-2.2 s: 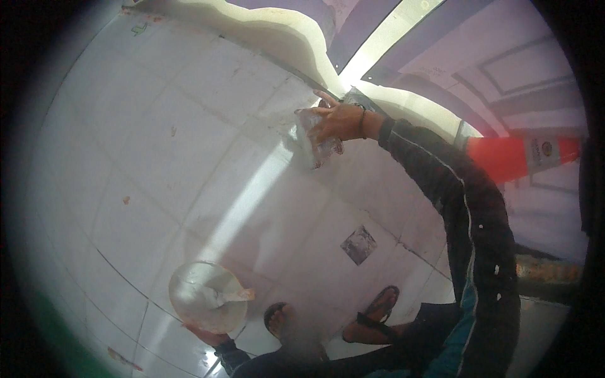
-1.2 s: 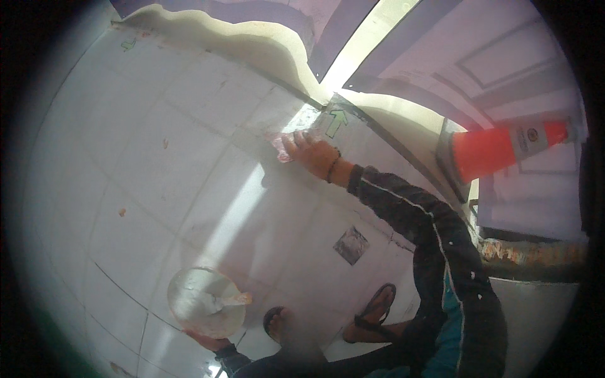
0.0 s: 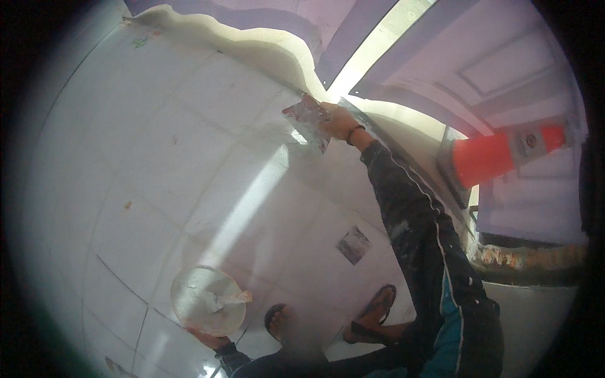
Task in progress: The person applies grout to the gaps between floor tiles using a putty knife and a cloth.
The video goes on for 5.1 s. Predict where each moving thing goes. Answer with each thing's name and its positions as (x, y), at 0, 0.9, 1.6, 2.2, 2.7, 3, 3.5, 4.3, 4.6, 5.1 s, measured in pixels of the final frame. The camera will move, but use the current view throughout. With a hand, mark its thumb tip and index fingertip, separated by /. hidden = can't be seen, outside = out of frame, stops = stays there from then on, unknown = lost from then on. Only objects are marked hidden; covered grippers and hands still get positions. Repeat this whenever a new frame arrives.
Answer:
wide red plastic grout spreader: (308, 121) (294, 131) (297, 126) (307, 117) (316, 103) (326, 102) (320, 95) (315, 111) (310, 109) (324, 112)
right hand: (317, 124)/(320, 110) (301, 129)/(304, 120) (306, 127)/(310, 121) (318, 118)/(320, 111) (326, 105)/(328, 95) (330, 100)/(330, 88) (333, 93)/(332, 85) (332, 123)/(324, 116) (324, 123)/(319, 116) (339, 126)/(334, 116)

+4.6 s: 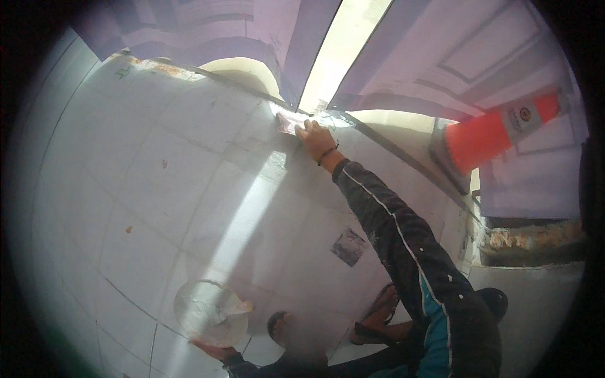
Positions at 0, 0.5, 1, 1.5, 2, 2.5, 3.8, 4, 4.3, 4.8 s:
wide red plastic grout spreader: (291, 123) (305, 125) (335, 178) (361, 224) (342, 271) (353, 240) (331, 290) (329, 290) (322, 286) (329, 292)
round bowl of grout: (212, 314) (210, 312) (241, 277) (267, 268) (306, 283) (311, 277) (322, 270) stops
putty knife with wooden handle: (235, 309) (234, 306) (269, 280) (290, 273) (308, 281) (327, 288) hidden hidden hidden hidden
left hand: (189, 342)/(193, 325) (196, 338)/(194, 324) (221, 296)/(207, 287) (231, 280)/(233, 267) (277, 289)/(279, 275) (278, 278)/(277, 268) (259, 111)/(267, 101) (262, 137)/(268, 127) (300, 155)/(300, 150) (307, 126)/(297, 124)
right hand: (306, 135)/(300, 128) (321, 136)/(315, 127) (362, 193)/(350, 182) (389, 232)/(383, 226) (365, 278)/(353, 273) (375, 248)/(370, 240) (356, 298)/(344, 294) (354, 297)/(341, 294) (349, 295)/(335, 289) (353, 300)/(340, 293)

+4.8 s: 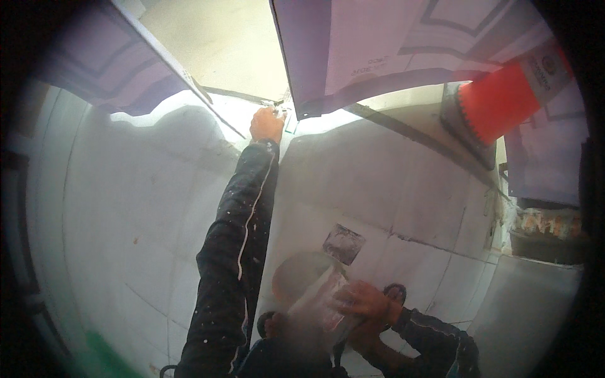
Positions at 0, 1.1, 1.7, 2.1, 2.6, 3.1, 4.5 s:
wide red plastic grout spreader: (321, 302) (325, 296) (325, 296) (322, 297) (276, 295) (263, 302) (280, 296)
putty knife with wooden handle: hidden hidden hidden hidden hidden (333, 290) (353, 286)
left hand: (284, 114)/(275, 114) (280, 173)/(276, 172) (425, 195)/(430, 189) (258, 254)/(259, 273) (271, 307)/(285, 302) (257, 312)/(260, 304) (270, 300)/(275, 285)
right hand: (349, 309)/(331, 305) (347, 309)/(332, 301) (344, 308)/(332, 301) (348, 310)/(332, 305) (297, 326)/(284, 316) (346, 301)/(340, 291) (367, 292)/(364, 288)

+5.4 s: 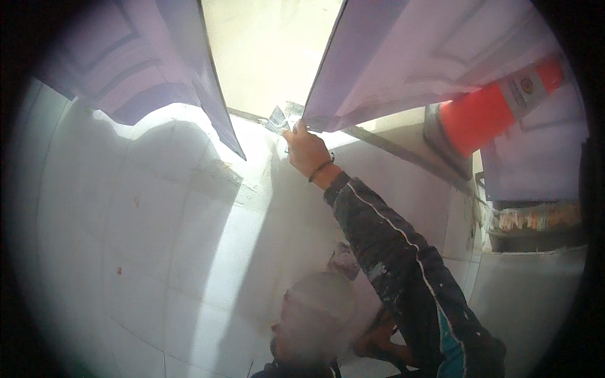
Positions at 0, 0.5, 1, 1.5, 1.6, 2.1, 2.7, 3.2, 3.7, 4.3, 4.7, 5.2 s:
putty knife with wooden handle: (281, 124) (272, 119) (280, 121) (298, 126) (297, 126) (313, 129) (300, 133) (283, 124) (296, 114) (293, 131) (290, 135) (288, 137)
right hand: (293, 146)/(287, 136) (284, 137)/(284, 134) (292, 140)/(292, 136) (308, 141)/(303, 133) (307, 141)/(303, 132) (325, 137)/(320, 132) (317, 142)/(309, 138) (304, 128)/(298, 127) (311, 123)/(310, 120) (302, 138)/(303, 134) (300, 143)/(301, 139) (302, 147)/(300, 142)

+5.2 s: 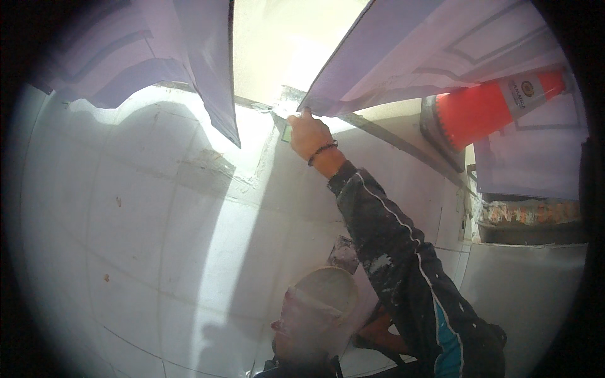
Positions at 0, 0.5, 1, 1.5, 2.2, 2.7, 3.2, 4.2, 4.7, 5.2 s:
wide red plastic grout spreader: (307, 320) (307, 320) (305, 320) (280, 310) (357, 335) (316, 330) (353, 297) (422, 178) (395, 177) (395, 164)
round bowl of grout: (324, 299) (324, 299) (324, 299) (324, 299) (324, 299) (324, 299) (324, 299) (335, 304) (306, 295) (307, 295)
putty knife with wooden handle: (283, 122) (282, 128) (296, 143) (332, 299) (431, 317) (383, 304) (375, 307) (382, 317) (345, 309) (340, 308)
left hand: (293, 329)/(288, 318) (293, 329)/(287, 316) (292, 329)/(285, 315) (265, 320)/(267, 291) (357, 358)/(347, 303) outside/(288, 326) (352, 325)/(339, 300) (324, 310)/(328, 294) (286, 327)/(270, 314) (284, 321)/(270, 309)
right hand: (297, 133)/(296, 127) (298, 135)/(295, 129) (311, 157)/(305, 149) (374, 298)/(359, 300) (471, 307)/(460, 296) (373, 303)/(368, 291) (349, 314)/(341, 298) (422, 198)/(424, 181) (398, 193)/(392, 180) (406, 175)/(401, 165)

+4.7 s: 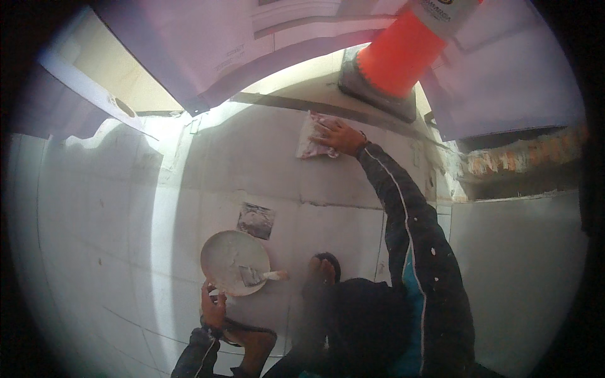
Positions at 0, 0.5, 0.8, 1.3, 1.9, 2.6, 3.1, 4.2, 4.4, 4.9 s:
wide red plastic grout spreader: (317, 136) (314, 123) (304, 117) (307, 194) (324, 187) (297, 131) (298, 199) (288, 187) (301, 213) (316, 225)
left hand: (221, 294)/(208, 281) (222, 289)/(212, 278) (214, 296)/(205, 283) (169, 338)/(162, 324) (171, 366)/(166, 359) (172, 351)/(167, 340) (183, 335)/(179, 324) (178, 335)/(174, 324) (180, 335)/(177, 323) (249, 241)/(256, 227)
right hand: (329, 153)/(311, 139) (328, 132)/(322, 122) (315, 124)/(314, 120) (322, 198)/(313, 191) (333, 195)/(319, 188) (311, 138)/(300, 129) (314, 206)/(302, 200) (307, 194)/(294, 186) (310, 219)/(299, 213) (323, 234)/(309, 229)

